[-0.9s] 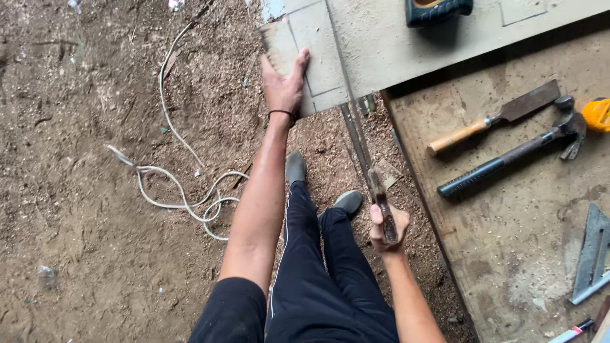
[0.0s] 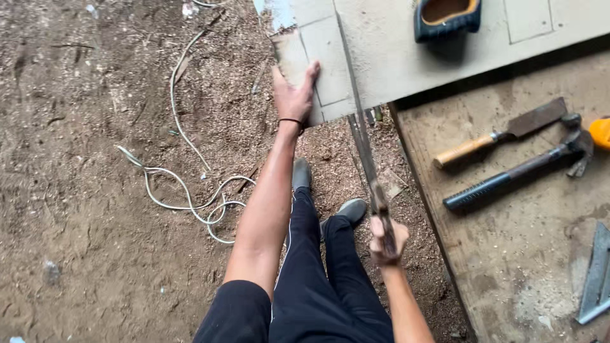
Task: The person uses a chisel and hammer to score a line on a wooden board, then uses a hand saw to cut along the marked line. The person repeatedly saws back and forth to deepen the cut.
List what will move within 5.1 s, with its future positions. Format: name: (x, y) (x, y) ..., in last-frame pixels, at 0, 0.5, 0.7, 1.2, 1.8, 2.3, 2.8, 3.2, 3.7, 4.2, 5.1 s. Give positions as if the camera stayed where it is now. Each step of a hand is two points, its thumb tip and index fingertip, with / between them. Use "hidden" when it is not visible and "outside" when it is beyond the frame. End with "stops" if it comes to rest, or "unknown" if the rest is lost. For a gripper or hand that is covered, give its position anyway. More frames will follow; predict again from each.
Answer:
hand saw with wooden handle: (367, 148) (373, 138) (358, 78) (361, 81) (367, 129) (367, 116) (357, 104) (365, 123) (354, 91) (355, 73) (351, 75)
left hand: (318, 55)/(292, 53) (316, 54)/(291, 52) (317, 54)/(293, 55) (316, 52)/(288, 49) (312, 49)/(289, 49) (314, 46)/(288, 47) (312, 48)/(286, 46) (312, 49)/(285, 47) (315, 47)/(284, 43) (312, 50)/(288, 47) (307, 51)/(280, 45)
right hand: (376, 216)/(369, 208) (376, 201)/(377, 210) (373, 168)/(369, 179) (372, 172)/(370, 184) (374, 200)/(368, 208) (376, 190)/(369, 197) (372, 174)/(365, 179) (366, 183)/(361, 182) (364, 166)/(363, 180) (363, 154)/(359, 162) (359, 157)/(357, 163)

